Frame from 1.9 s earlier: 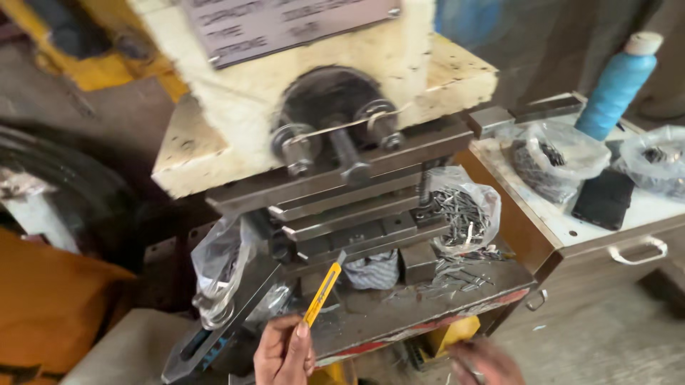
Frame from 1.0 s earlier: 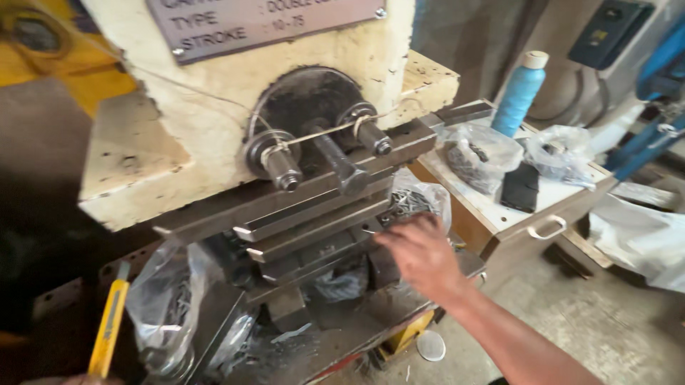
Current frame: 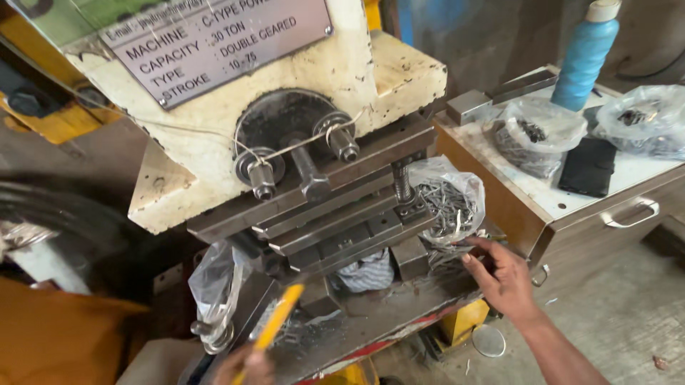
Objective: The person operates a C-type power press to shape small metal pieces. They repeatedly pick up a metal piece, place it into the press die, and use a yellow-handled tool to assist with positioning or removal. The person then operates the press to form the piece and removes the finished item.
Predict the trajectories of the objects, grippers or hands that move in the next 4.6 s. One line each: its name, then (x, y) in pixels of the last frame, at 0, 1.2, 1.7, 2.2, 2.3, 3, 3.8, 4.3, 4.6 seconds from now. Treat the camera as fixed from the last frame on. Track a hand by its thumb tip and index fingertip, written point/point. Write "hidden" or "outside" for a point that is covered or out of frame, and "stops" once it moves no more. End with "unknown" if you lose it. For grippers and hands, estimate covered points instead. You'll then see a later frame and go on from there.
yellow utility knife: (275, 321) (336, 242) (168, 334) (164, 311) (167, 312) (168, 314) (167, 312) (158, 322) (159, 323)
left hand: (261, 345)/(257, 337) (325, 252)/(329, 249) (178, 378)/(173, 373) (163, 331)/(161, 329) (167, 329)/(163, 328) (168, 327)/(169, 326) (172, 324)/(170, 321) (158, 331)/(153, 333) (155, 332)/(150, 334)
right hand: (467, 258)/(471, 242) (460, 261)/(464, 246) (416, 276)/(412, 246) (369, 251)/(363, 217) (389, 238)/(377, 223) (386, 247)/(385, 215) (366, 238)/(373, 200) (382, 278)/(379, 250) (414, 309)/(409, 298)

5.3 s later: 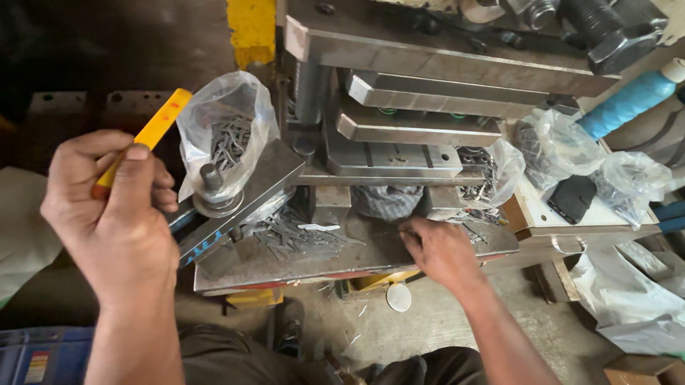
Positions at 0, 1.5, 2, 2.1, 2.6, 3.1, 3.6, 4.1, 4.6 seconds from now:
yellow utility knife: (149, 137) (160, 130) (162, 126) (161, 127) (160, 126) (161, 127) (157, 129) (161, 130) (164, 131)
left hand: (137, 146)/(132, 145) (162, 146)/(158, 140) (166, 138)/(160, 135) (167, 139)/(158, 133) (165, 139)/(156, 130) (167, 139)/(156, 129) (160, 139)/(158, 136) (164, 142)/(162, 138) (165, 141)/(165, 140)
right hand: (404, 235)/(405, 231) (424, 176)/(428, 156) (403, 150)/(416, 119) (403, 150)/(416, 116) (409, 150)/(423, 116) (412, 153)/(434, 125) (403, 174)/(438, 132) (403, 174)/(442, 129) (392, 177)/(432, 137)

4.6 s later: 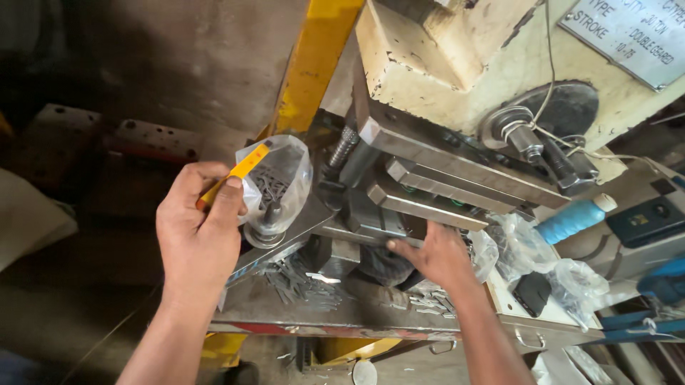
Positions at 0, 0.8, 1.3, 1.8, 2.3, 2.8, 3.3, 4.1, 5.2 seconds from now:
yellow utility knife: (238, 173) (237, 171) (328, 232) (335, 214) (342, 231) (346, 221) (364, 234) (351, 226) (228, 160)
left hand: (236, 182)/(235, 180) (229, 187)/(229, 184) (305, 252)/(306, 244) (325, 220)/(328, 214) (322, 251)/(325, 244) (330, 229)/(334, 224) (360, 246)/(361, 240) (344, 239)/(346, 236) (224, 180)/(224, 178)
right hand: (391, 246)/(427, 219) (383, 253)/(417, 211) (356, 244)/(379, 190) (356, 245)/(377, 188) (359, 242)/(383, 188) (360, 241)/(394, 188) (363, 239)/(385, 204) (360, 241)/(385, 196) (339, 209)/(344, 201)

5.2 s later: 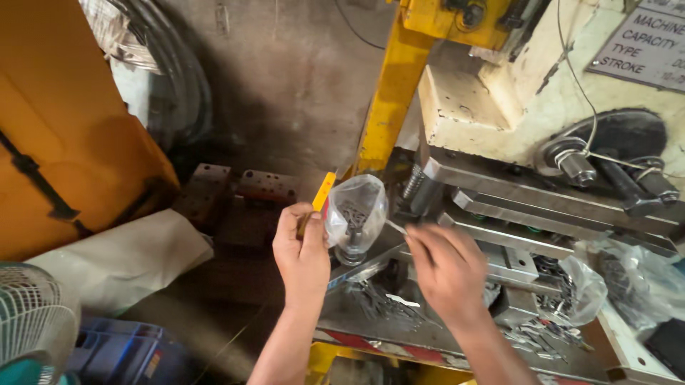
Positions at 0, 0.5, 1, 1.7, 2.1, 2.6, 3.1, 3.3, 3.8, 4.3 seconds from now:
yellow utility knife: (319, 199) (324, 204) (325, 207) stops
left hand: (316, 215)/(316, 213) (322, 222)/(321, 219) (324, 222)/(323, 219) (326, 223)/(325, 220) (327, 224)/(327, 220) (327, 225)/(327, 220) (328, 224)/(327, 220) (326, 223)/(326, 220) (323, 221)/(323, 219) (319, 222)/(317, 225)
right hand: (408, 237)/(411, 229) (450, 276)/(460, 250) (435, 264)/(447, 232) (448, 256)/(446, 243) (439, 272)/(451, 233) (440, 258)/(462, 226) (442, 260)/(467, 220) (440, 263)/(461, 221) (450, 331)/(448, 321) (435, 330)/(438, 327)

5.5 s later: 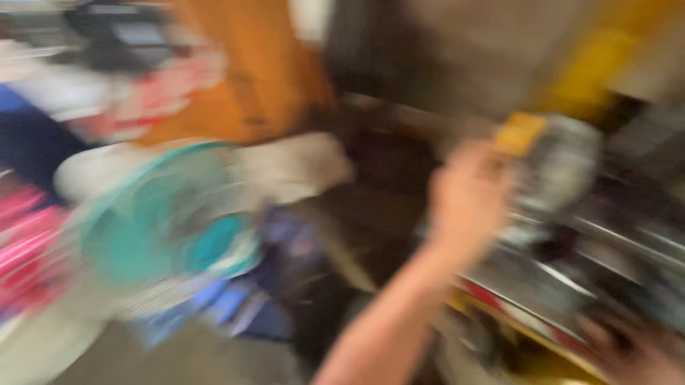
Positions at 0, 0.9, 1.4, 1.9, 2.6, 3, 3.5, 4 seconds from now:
yellow utility knife: (516, 137) (490, 149) (497, 151) (506, 148) (508, 146) (509, 144) (508, 145) (498, 150)
left hand: (510, 175)/(505, 158) (471, 166)/(471, 169) (488, 168)/(488, 163) (500, 167)/(497, 161) (506, 162)/(501, 156) (507, 163)/(502, 154) (506, 160)/(502, 156) (491, 164)/(490, 162)
right hand: (571, 316)/(594, 302) (587, 337)/(629, 327) (681, 338)/outside outside (677, 243)/outside outside (669, 267)/outside (638, 278)/outside

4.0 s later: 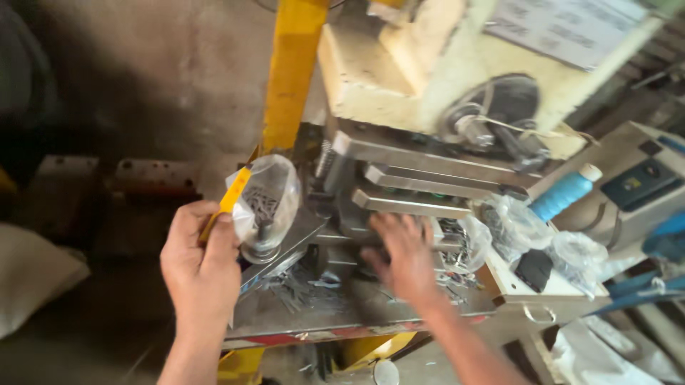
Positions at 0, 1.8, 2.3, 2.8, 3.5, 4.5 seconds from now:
yellow utility knife: (228, 200) hidden hidden hidden (286, 267) (313, 228)
right hand: (362, 256)/(374, 220) (377, 304)/(375, 306) unknown

